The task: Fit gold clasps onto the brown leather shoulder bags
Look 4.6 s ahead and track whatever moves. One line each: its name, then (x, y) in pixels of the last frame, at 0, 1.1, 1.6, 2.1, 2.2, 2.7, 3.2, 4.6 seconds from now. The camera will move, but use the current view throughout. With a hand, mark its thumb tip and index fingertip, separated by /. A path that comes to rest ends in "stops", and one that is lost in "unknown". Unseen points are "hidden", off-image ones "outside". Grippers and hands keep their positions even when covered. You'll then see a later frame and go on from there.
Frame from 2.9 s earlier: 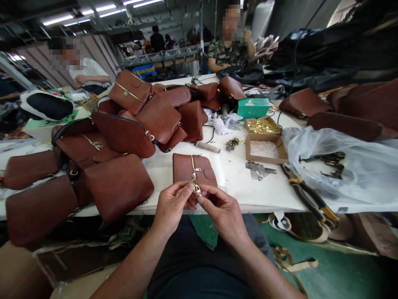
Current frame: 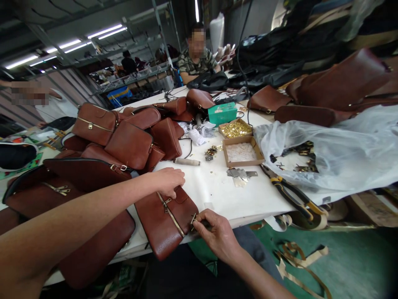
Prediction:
brown leather shoulder bag: (167, 218) (126, 279) (122, 284) (124, 292) (126, 293) (133, 291) (136, 295) outside
gold clasp: (194, 221) (165, 224) (162, 230) (162, 228) (163, 229) (159, 252) (162, 251) (153, 233)
left hand: (175, 197)/(179, 189) (144, 234)/(163, 218) (147, 241)/(163, 224) (151, 245)/(168, 221) (153, 244)/(169, 221) (155, 244)/(170, 234) (155, 246)/(164, 238) (145, 244)/(160, 223)
right hand: (195, 221)/(196, 226) (166, 227)/(168, 230) (163, 234)/(165, 239) (162, 232)/(166, 238) (161, 232)/(165, 237) (168, 244)/(171, 227) (164, 241)/(173, 247) (154, 235)/(163, 247)

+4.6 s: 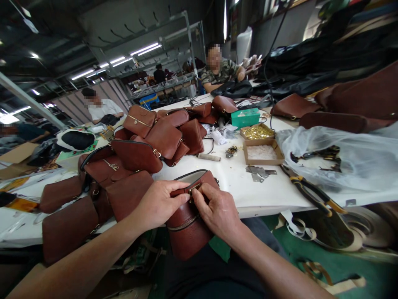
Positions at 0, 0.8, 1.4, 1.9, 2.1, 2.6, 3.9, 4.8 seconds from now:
brown leather shoulder bag: (190, 219) (188, 203) (197, 222) (202, 244) (200, 232) (197, 226) stops
small metal backing plate: hidden hidden hidden hidden hidden hidden (249, 170) (215, 219)
left hand: (189, 195)/(197, 186) (187, 214)/(186, 217) (221, 275)/(228, 257) (228, 230)/(224, 232) (214, 235)/(211, 239) (218, 241)/(216, 221) (214, 242)/(214, 217) (212, 236)/(213, 218)
right hand: (194, 191)/(199, 202) (195, 207)/(198, 212) (230, 225)/(230, 231) (230, 221)/(228, 228) (228, 218)/(226, 226) (223, 213)/(222, 220) (250, 167)/(251, 168) (213, 212)/(214, 214)

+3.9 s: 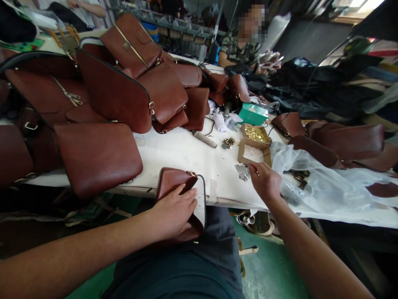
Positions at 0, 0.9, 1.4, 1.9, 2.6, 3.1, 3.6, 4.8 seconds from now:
brown leather shoulder bag: (179, 203) (179, 204) (181, 204) (181, 203) (178, 200) (177, 201) (177, 198) (216, 231)
small metal backing plate: (247, 167) (199, 202) (200, 201) (200, 199) (199, 201) (198, 203) hidden hidden
grey tape-wrapped hand tool: (205, 140) (205, 140) (205, 140) (212, 140) (213, 181) (218, 190) (210, 191) (207, 184)
left hand: (194, 225)/(199, 201) (194, 219)/(199, 202) (195, 220)/(200, 200) (195, 216)/(199, 200) (195, 215)/(199, 203) (193, 221)/(196, 205) (193, 217)/(196, 205) (202, 218)/(197, 224)
right hand: (251, 165)/(248, 165) (199, 195)/(199, 197) (210, 147)/(210, 139) (209, 140)/(209, 138) (202, 169)/(207, 179) (213, 180)/(213, 192) (203, 186)/(204, 196) (203, 201)/(204, 197)

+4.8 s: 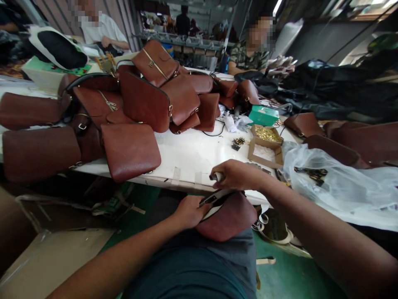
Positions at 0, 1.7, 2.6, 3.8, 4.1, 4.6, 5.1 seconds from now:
brown leather shoulder bag: (227, 216) hidden hidden (205, 209) (196, 210) (194, 210) (195, 214)
grey tape-wrapped hand tool: (218, 176) (218, 184) (233, 168) stops
strip of tape: hidden hidden hidden (221, 189) (204, 193) (204, 190) hidden
right hand: (214, 186)/(215, 182) (217, 168)/(212, 179) (279, 210)/(275, 210) (226, 191)/(228, 197) (209, 194)/(211, 198) (210, 192)/(209, 195) (211, 195)/(211, 201)

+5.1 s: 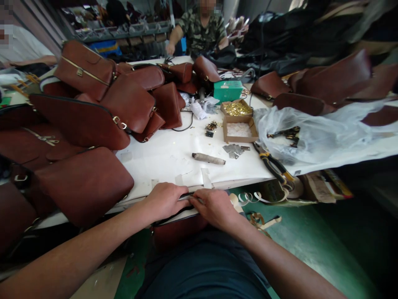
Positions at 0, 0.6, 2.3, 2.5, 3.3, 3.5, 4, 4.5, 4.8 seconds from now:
brown leather shoulder bag: (180, 226) (187, 224) (324, 83) stops
brown leather shoulder bag: (169, 105) (169, 105) (169, 105) (169, 105) (192, 97) (202, 140) (188, 218) (189, 218) (171, 209)
left hand: (191, 201)/(184, 199) (191, 204)/(188, 207) unknown
right hand: (191, 198)/(195, 204) (239, 193)/(241, 203) (237, 117)/(235, 118) (180, 108)/(184, 107) (188, 90)/(196, 88) (203, 137)/(199, 141) unknown

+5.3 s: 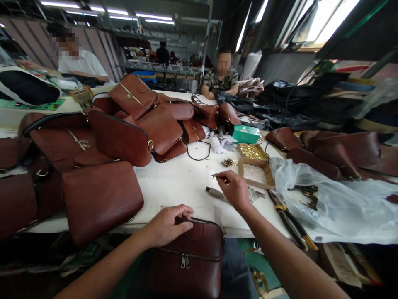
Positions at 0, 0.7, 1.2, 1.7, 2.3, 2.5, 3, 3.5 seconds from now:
gold clasp: (216, 175) (193, 224) (194, 222) (196, 233) (201, 251) (201, 247) (199, 244) (198, 242)
left hand: (191, 224)/(195, 217) (192, 221)/(192, 228) (194, 219)/(191, 227) (196, 230)/(196, 232) (177, 239)/(184, 228) (182, 244)/(183, 235) (183, 238)/(188, 238) (185, 243)/(190, 243)
right hand: (219, 180)/(216, 179) (199, 228)/(200, 223) (201, 221)/(200, 216) (199, 240)/(200, 237) (204, 253)/(203, 258) (202, 251)/(201, 255) (200, 249)/(200, 254) (199, 246)/(199, 252)

